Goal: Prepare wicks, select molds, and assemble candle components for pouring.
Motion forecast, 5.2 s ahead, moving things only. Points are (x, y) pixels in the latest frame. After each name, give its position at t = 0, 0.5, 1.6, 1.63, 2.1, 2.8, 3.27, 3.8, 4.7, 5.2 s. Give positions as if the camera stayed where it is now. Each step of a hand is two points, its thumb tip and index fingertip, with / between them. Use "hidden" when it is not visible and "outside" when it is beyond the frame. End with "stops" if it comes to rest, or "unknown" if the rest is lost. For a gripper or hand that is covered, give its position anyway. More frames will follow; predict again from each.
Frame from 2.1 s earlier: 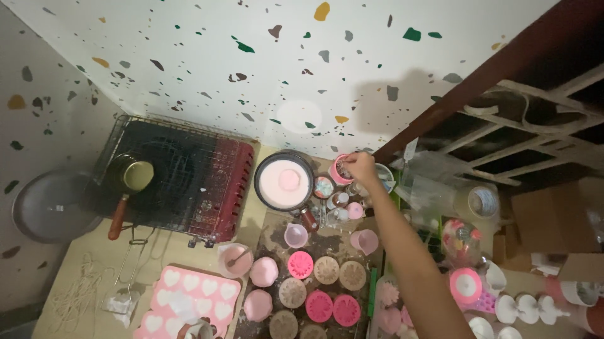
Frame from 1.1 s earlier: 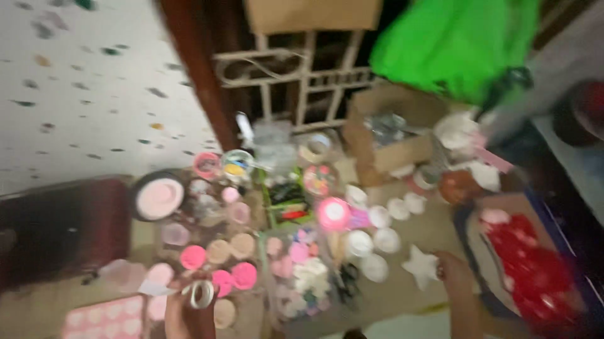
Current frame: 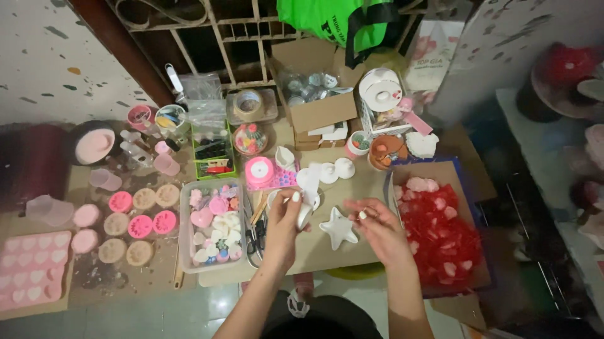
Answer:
white roll of adhesive dots: (303, 217) (322, 207) (338, 227) (338, 227) (343, 226) (346, 218) (347, 228) (345, 227) hidden hidden
short wick with metal base: hidden (354, 221) (365, 212) (365, 212) (366, 211) (364, 201) (365, 207) (369, 208) (365, 212) (366, 214)
left hand: (295, 197)/(301, 200) (295, 185)/(322, 190) (347, 245)/(334, 195) (347, 245)/(334, 195) (354, 242)/(338, 195) (355, 232)/(334, 189) (357, 240)/(341, 193) (351, 240)/(345, 186) (354, 234)/(356, 194) (301, 212)/(304, 209)
right hand: (364, 217)/(360, 204) (362, 228)/(360, 221) (373, 219)/(375, 210) (373, 219)/(375, 210) (370, 216)/(377, 208) (373, 205)/(376, 199) (373, 210)/(374, 207) (372, 211)/(374, 208) (373, 214)/(365, 213) (367, 217)/(363, 212)

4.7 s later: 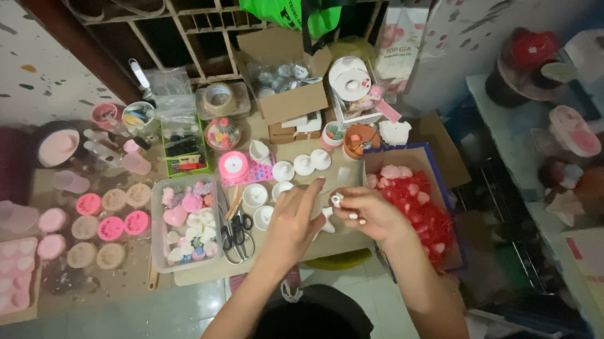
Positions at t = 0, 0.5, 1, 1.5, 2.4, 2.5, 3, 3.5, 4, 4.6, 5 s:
white roll of adhesive dots: hidden hidden hidden (295, 252) (303, 250) (303, 251) (304, 251) (304, 254) (304, 251) (305, 240) (310, 242)
white star-shaped dish: (325, 223) (325, 223) (325, 223) (310, 218) (307, 210) (309, 211) (313, 213) (314, 216) (317, 215) (320, 210) (324, 221)
short wick with metal base: (336, 199) (342, 202) hidden hidden (328, 210) (327, 210) (326, 213) (326, 216) (327, 215) (323, 211) (325, 223)
left hand: (321, 219)/(320, 179) (275, 202)/(278, 199) (281, 242)/(280, 241) (299, 231)/(306, 234) (308, 224)/(319, 225) (308, 225)/(320, 225) (310, 226)/(322, 227) (310, 229)/(322, 230) (309, 227)/(320, 228) (308, 219)/(316, 219) (313, 226)/(318, 226)
right hand: (343, 200)/(336, 199) (344, 205)/(340, 201) (328, 240)/(326, 234) (332, 241)/(332, 236) (335, 216)/(333, 208) (335, 215)/(333, 208) (332, 217)/(330, 210) (332, 220)/(331, 213) (333, 221)/(329, 212) (359, 214)/(365, 214) (381, 247)/(384, 245)

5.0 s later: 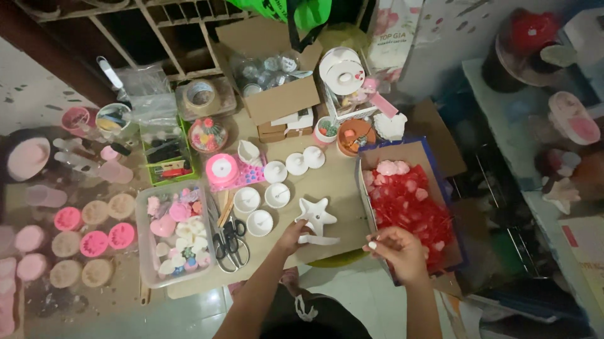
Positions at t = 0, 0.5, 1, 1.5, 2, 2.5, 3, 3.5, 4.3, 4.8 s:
white roll of adhesive dots: (303, 237) (301, 229) (298, 216) (306, 223) (306, 236) (307, 237) (308, 237) (301, 240) (304, 227) (304, 224)
short wick with metal base: hidden hidden hidden (323, 232) (337, 215) (330, 215) (326, 214) (326, 209) (329, 202) (328, 199)
left hand: (306, 220)/(310, 220) (299, 213)/(304, 220) (293, 222)/(298, 202) (312, 240)/(292, 187) (305, 251)/(293, 194) (306, 255)/(292, 196) (306, 257)/(288, 198) (301, 253)/(286, 206) (303, 237)/(288, 199) (297, 232)/(293, 199)
right hand: (375, 244)/(379, 241) (370, 229)/(375, 222) (353, 227)/(351, 220) (330, 241)/(330, 233) (346, 222)/(344, 212) (335, 224)/(337, 213) (334, 223)/(339, 214) (333, 216)/(332, 210) (336, 210)/(331, 206) (339, 206)/(333, 198)

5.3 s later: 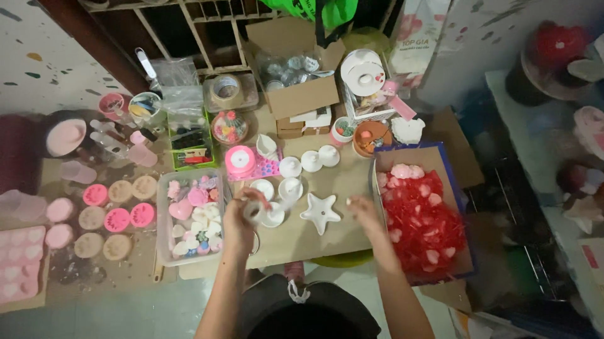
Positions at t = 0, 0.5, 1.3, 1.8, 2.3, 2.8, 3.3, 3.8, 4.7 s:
white roll of adhesive dots: (254, 211) hidden hidden hidden hidden hidden hidden (285, 263) hidden
short wick with metal base: (333, 200) (329, 200) (308, 184) (305, 186) (307, 189) (309, 193) stops
left hand: (246, 201)/(254, 193) (305, 226)/(300, 214) (302, 219)/(304, 216) (303, 219)/(305, 217) (303, 221)/(305, 218) (302, 222)/(303, 219) (300, 227)/(300, 226) (284, 255)/(285, 249) (313, 251)/(317, 226)
right hand: (351, 205)/(350, 199) (334, 208)/(334, 205) (318, 209)/(317, 206) (318, 209)/(316, 207) (318, 210)/(318, 209) (319, 210)/(318, 209) (328, 221)/(327, 214) (324, 219)/(325, 215) (327, 213)/(326, 212)

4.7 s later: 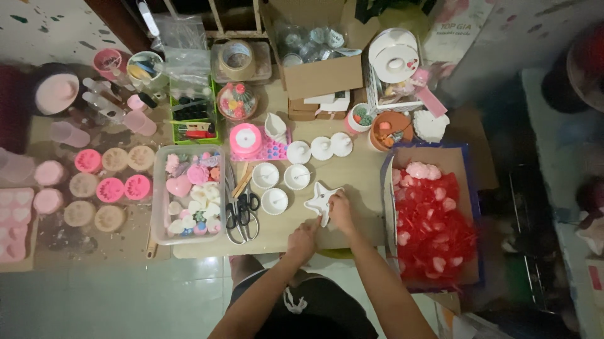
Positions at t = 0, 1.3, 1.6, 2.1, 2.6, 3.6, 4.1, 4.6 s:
white roll of adhesive dots: hidden (146, 228) (131, 224) (128, 239) (133, 245) hidden hidden (30, 47)
black-handled scissors: (236, 208) (233, 209) (273, 250) (266, 272) (252, 271) (251, 219) (244, 215) (244, 215)
white backing paper strip: hidden hidden hidden hidden (186, 194) (98, 70) (77, 41) (121, 80)
left hand: (313, 241)/(320, 215) (150, 235)/(141, 209) (150, 232)/(147, 193) (148, 249)/(164, 202) (153, 257)/(175, 207) (156, 143)/(109, 115) (104, 54)/(63, 40) (113, 104)/(109, 93)
right hand: (332, 202)/(331, 201) (236, 223)/(247, 205) (277, 257)/(277, 245) (283, 307)/(287, 274) (275, 298)/(281, 281) (258, 230)/(267, 220) unknown

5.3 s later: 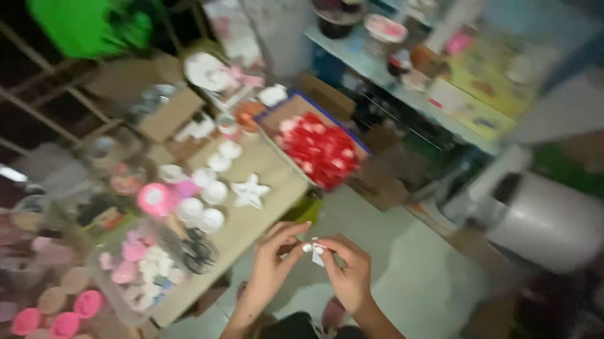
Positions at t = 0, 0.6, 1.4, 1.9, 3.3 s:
white backing paper strip: (317, 253) (413, 253) (374, 152) hidden hidden
left hand: (303, 250)/(304, 230) (406, 246)/(410, 246) (369, 159)/(368, 154) (333, 148)/(335, 145) (234, 318)/(214, 322)
right hand: (321, 248)/(320, 241) (425, 249)/(424, 241) (380, 150)/(377, 150) (344, 130)/(343, 132) (233, 253)/(225, 263)

